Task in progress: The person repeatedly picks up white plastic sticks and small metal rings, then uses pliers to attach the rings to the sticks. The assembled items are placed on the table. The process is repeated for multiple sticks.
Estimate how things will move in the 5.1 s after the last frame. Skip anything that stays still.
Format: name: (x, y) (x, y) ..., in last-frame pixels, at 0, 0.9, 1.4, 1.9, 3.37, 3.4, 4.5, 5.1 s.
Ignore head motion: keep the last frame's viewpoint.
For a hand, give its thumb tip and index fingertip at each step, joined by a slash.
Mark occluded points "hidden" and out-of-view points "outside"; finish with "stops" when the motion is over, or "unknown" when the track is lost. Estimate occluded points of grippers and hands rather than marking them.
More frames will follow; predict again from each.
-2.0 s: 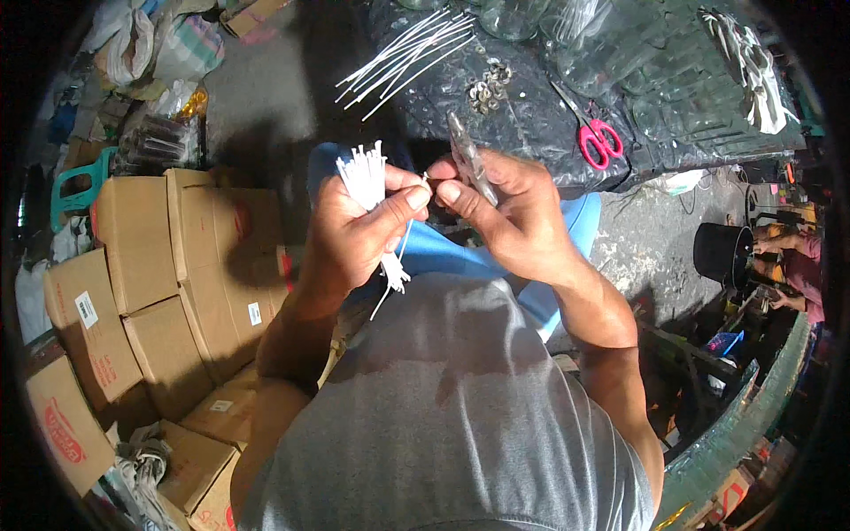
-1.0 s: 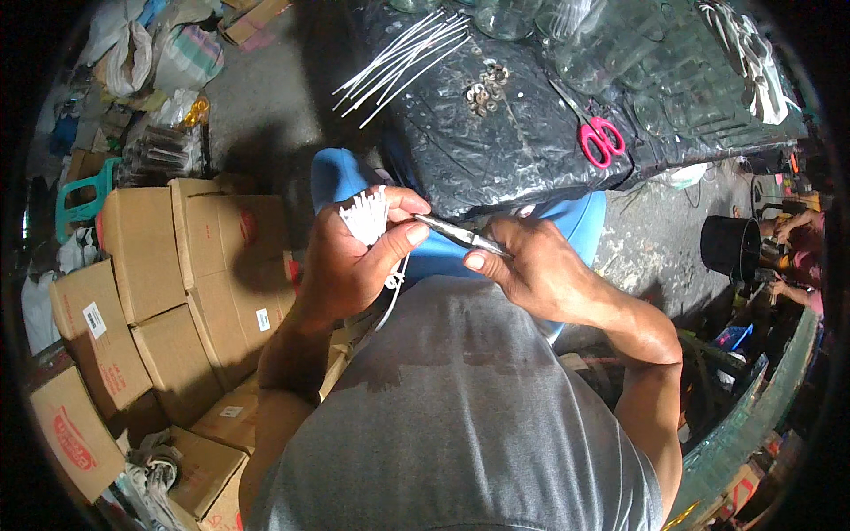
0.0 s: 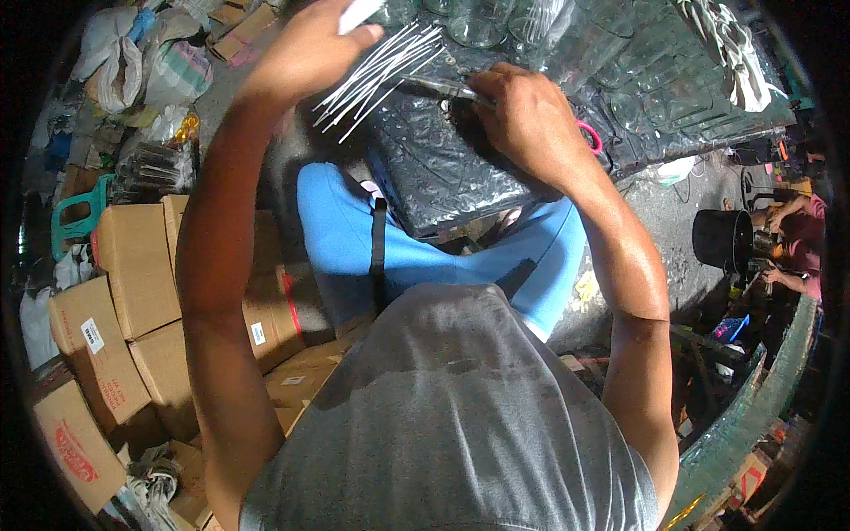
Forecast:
metal needle-nose pliers: (452, 90) (432, 187) (443, 157) (404, 190) (449, 144) (449, 144) (434, 218) (427, 226)
bundle of white sticks: (356, 16) (374, 242) (357, 243) (349, 235) (350, 224) (351, 223) (323, 236) (327, 240)
thin white stick: hidden (406, 224) (401, 216) hidden (371, 275) (371, 275) (352, 278) (367, 282)
small metal ring: hidden hidden hidden hidden (403, 204) (403, 203) (369, 201) (375, 220)
left hand: (372, 34)/(363, 30) (400, 238)/(404, 228) (371, 234)/(377, 239) (389, 228)/(382, 216) (393, 217)/(404, 224) (393, 217)/(405, 224) (358, 220)/(365, 192) (375, 229)/(380, 209)
right hand: (486, 105)/(484, 92) (431, 215)/(435, 205) (434, 182)/(443, 175) (408, 208)/(411, 197) (412, 202)/(408, 200) (412, 200)/(408, 198) (448, 253)/(494, 248) (437, 255)/(464, 232)

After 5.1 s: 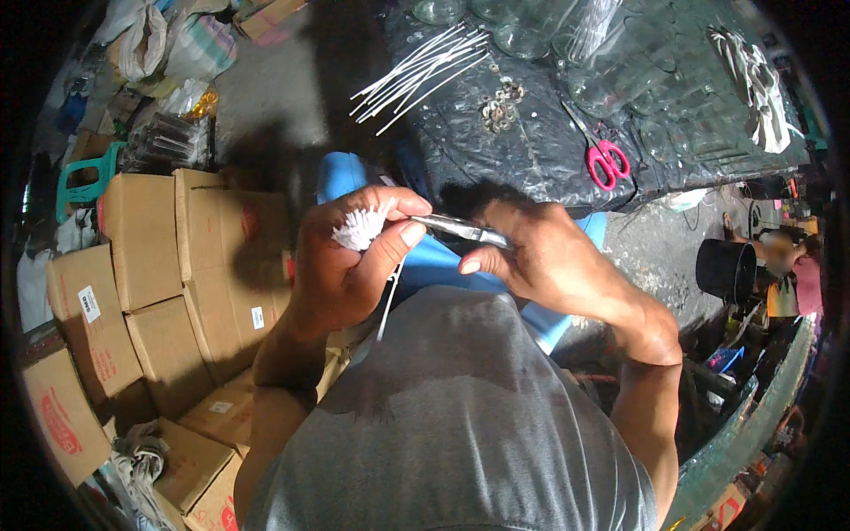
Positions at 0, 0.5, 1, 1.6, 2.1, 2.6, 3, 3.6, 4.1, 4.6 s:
metal needle-nose pliers: (461, 230) (546, 99) (526, 71) (510, 131) (498, 129) (513, 128) (502, 148) (487, 168) (472, 208) (458, 206)
bundle of white sticks: (360, 232) (354, 87) (376, 128) (393, 236) (399, 235) (404, 229) (407, 225) (404, 226) (371, 225) (378, 227)
thin white stick: (396, 279) (412, 72) hidden hidden hidden hidden hidden hidden hidden hidden
thin white stick: hidden hidden hidden (424, 208) (427, 204) (439, 201) (442, 198) (438, 202) (404, 197) (409, 201)
small metal ring: hidden hidden hidden hidden hidden hidden (454, 184) (445, 193) (406, 185) (414, 189)
left hand: (411, 227)/(417, 207) (380, 106)/(367, 97) (397, 148)/(390, 136) (419, 222)/(416, 214) (423, 213)/(421, 215) (433, 208)/(439, 207) (441, 204)/(445, 206) (437, 206)/(439, 210) (403, 200)/(404, 196) (406, 200)/(410, 197)
right hand: (469, 259)/(495, 239) (556, 138)/(559, 119) (534, 96)/(539, 87) (526, 157)/(530, 138) (515, 155)/(523, 138) (492, 166)/(495, 160) (463, 188)/(462, 184) (455, 201)/(458, 193) (488, 240)/(526, 236) (474, 239)/(512, 228)

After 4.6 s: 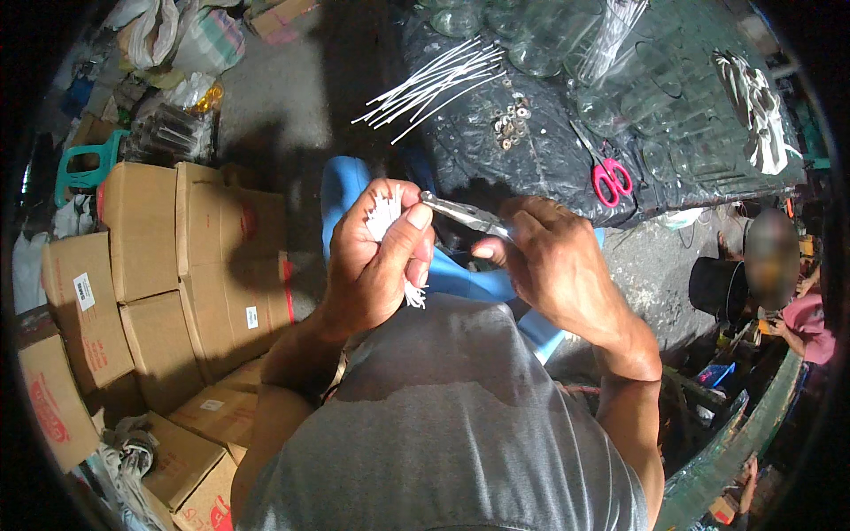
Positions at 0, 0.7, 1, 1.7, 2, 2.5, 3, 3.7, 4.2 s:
metal needle-nose pliers: (467, 216) (486, 216) (552, 151) (518, 97) (511, 94) (514, 99) (539, 151) (503, 170) (503, 173)
bundle of white sticks: (389, 232) (402, 233) (332, 225) (333, 132) (399, 254) (404, 249) (405, 244) (415, 239) (414, 240)
thin white stick: (421, 208) (443, 218) (445, 174) (432, 94) hidden hidden hidden hidden hidden
small metal ring: (426, 198) (451, 202) (525, 114) hidden hidden hidden hidden hidden hidden
left hand: (419, 208)/(422, 205) (435, 224)/(439, 219) (360, 220)/(362, 215) (354, 137)/(352, 131) (420, 249)/(421, 246) (429, 240)/(440, 234) (429, 228)/(436, 224) (441, 219)/(449, 215) (436, 213)/(445, 217)
right hand: (482, 249)/(518, 239) (484, 240)/(514, 223) (530, 174)/(560, 182) (544, 126)/(542, 107) (533, 117)/(537, 104) (536, 118)/(546, 110) (486, 192)/(489, 186) (464, 205)/(457, 201) (461, 210)/(454, 201)

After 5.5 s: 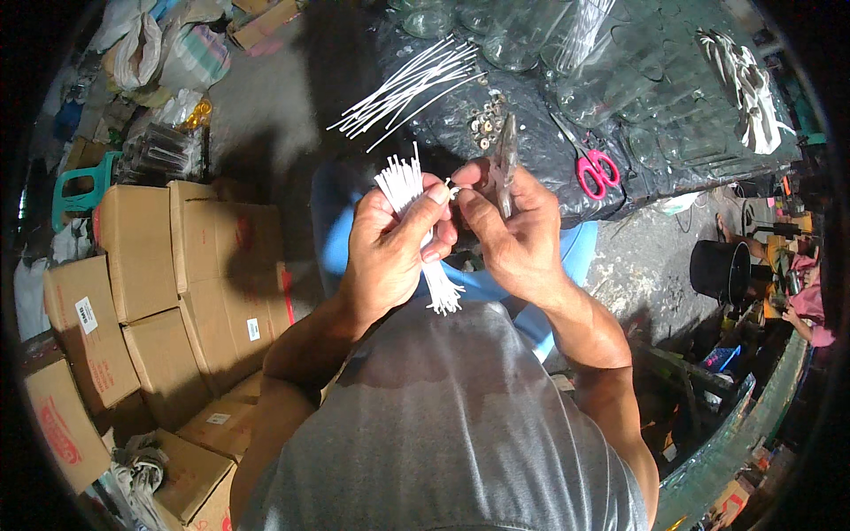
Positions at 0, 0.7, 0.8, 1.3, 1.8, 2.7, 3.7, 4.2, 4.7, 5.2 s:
metal needle-nose pliers: (503, 165) (487, 188) (479, 205) (470, 222) (504, 125) (493, 154) (493, 166) (479, 177) (464, 192) (483, 167)
bundle of white sticks: (416, 223) (423, 238) (419, 243) (419, 241) (406, 242) (399, 237) (396, 238) (388, 239) (387, 243) (366, 240)
thin white stick: (445, 194) (461, 217) (460, 222) (456, 237) (445, 213) (438, 210) (434, 203) (430, 207) (428, 216) (398, 214)
small metal ring: (450, 185) hidden hidden hidden hidden (439, 197) (435, 194) (433, 203) (430, 212) (398, 203)
left hand: (436, 188)/(445, 188) (451, 211)/(460, 218) (451, 219)/(462, 229) (445, 236)/(451, 248) (436, 221)/(442, 220) (428, 210)/(439, 215) (424, 210)/(429, 209) (423, 211)/(428, 212) (421, 217)/(426, 219) (392, 212)/(397, 187)
right hand: (465, 196)/(456, 187) (481, 206)/(482, 189) (470, 229)/(470, 208) (488, 232)/(482, 216) (523, 144)/(528, 129) (448, 195)/(447, 193) (447, 200)/(447, 193) (443, 205)/(445, 197) (440, 215)/(437, 201) (486, 202)/(491, 176)

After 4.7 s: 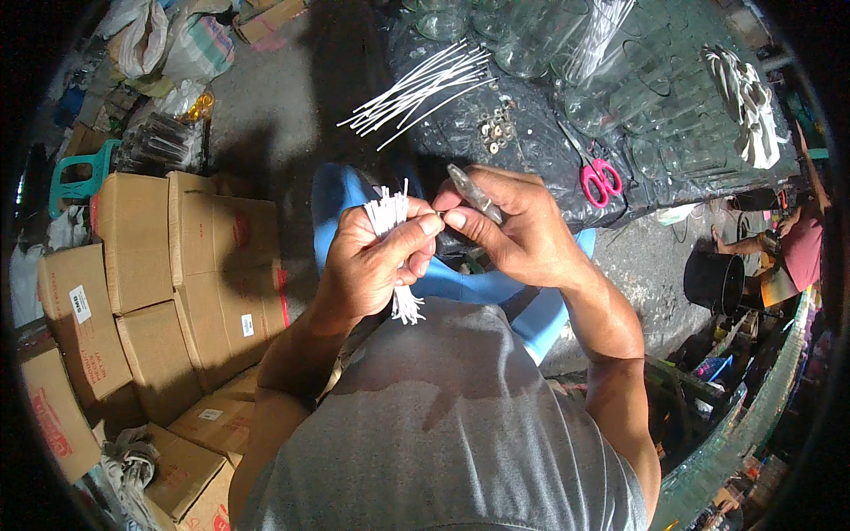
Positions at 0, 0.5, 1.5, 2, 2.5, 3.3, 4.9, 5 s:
metal needle-nose pliers: (474, 195) (493, 171) (461, 215) (515, 168) (515, 116) (499, 107) (502, 172) (501, 172)
bundle of white sticks: (394, 243) (374, 239) (374, 233) (353, 234) (368, 83) (407, 262) (402, 239) (401, 239)
thin white stick: (434, 218) (404, 215) (410, 212) (433, 185) (425, 79) (390, 77) stops
small metal ring: (440, 214) (407, 203) (412, 205) (481, 146) hidden hidden hidden hidden
left hand: (430, 219)/(434, 220) (401, 212)/(407, 188) (413, 213)/(426, 197) (388, 223)/(397, 215) (379, 86)/(362, 79) (432, 250)/(440, 234) (439, 225)/(445, 226) (439, 224)/(445, 226)
right hand: (450, 218)/(447, 204) (494, 206)/(500, 181) (475, 250)/(510, 228) (501, 196)/(527, 192) (532, 141)/(533, 124) (525, 135)/(531, 124) (461, 205)/(453, 199) (460, 207)/(452, 200)

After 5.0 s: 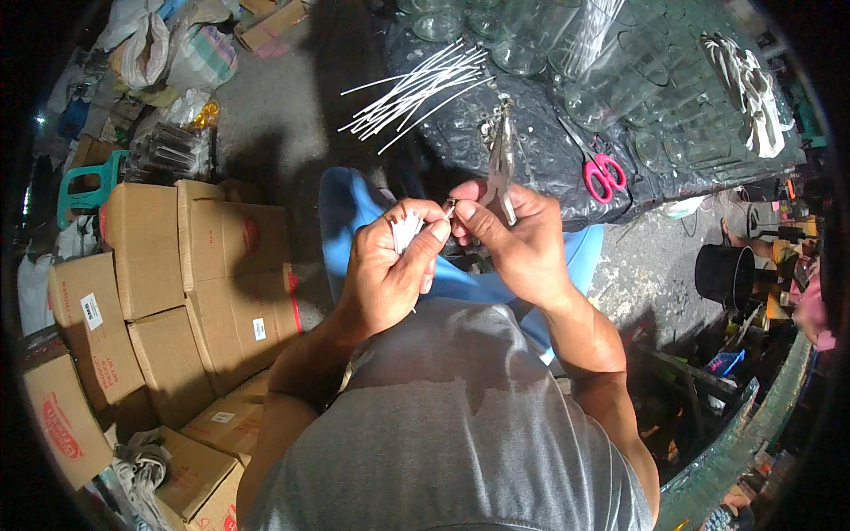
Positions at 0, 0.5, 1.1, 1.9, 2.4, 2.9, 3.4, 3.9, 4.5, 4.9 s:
metal needle-nose pliers: (501, 170) (496, 182) (494, 179) (491, 188) (474, 214) (450, 213) (455, 209) (516, 149) (516, 119) (508, 105)
bundle of white sticks: (404, 240) (401, 239) (400, 239) (397, 238) (369, 248) (367, 244) (374, 237) (337, 243) (351, 103) (378, 235)
thin white stick: (445, 215) (440, 215) (439, 214) (436, 217) (399, 213) (402, 213) (413, 211) (423, 181) (420, 92) hidden
small metal ring: (452, 202) (447, 206) (446, 206) (439, 210) (401, 202) (404, 203) (414, 200) (485, 128) hidden hidden
left hand: (440, 225)/(447, 226) (433, 220)/(441, 232) (435, 219)/(441, 227) (430, 218)/(439, 229) (401, 213)/(407, 211) (401, 216)/(409, 214) (413, 215)/(421, 214) (365, 231)/(369, 228) (367, 111)/(353, 102) (406, 217)/(415, 212)
right hand: (461, 207)/(453, 200) (456, 215)/(452, 203) (453, 213)/(453, 205) (448, 217)/(450, 209) (490, 238)/(521, 239) (465, 243)/(499, 225) (462, 243)/(496, 210) (496, 183)/(525, 168) (535, 146)/(538, 131) (530, 127)/(539, 120)

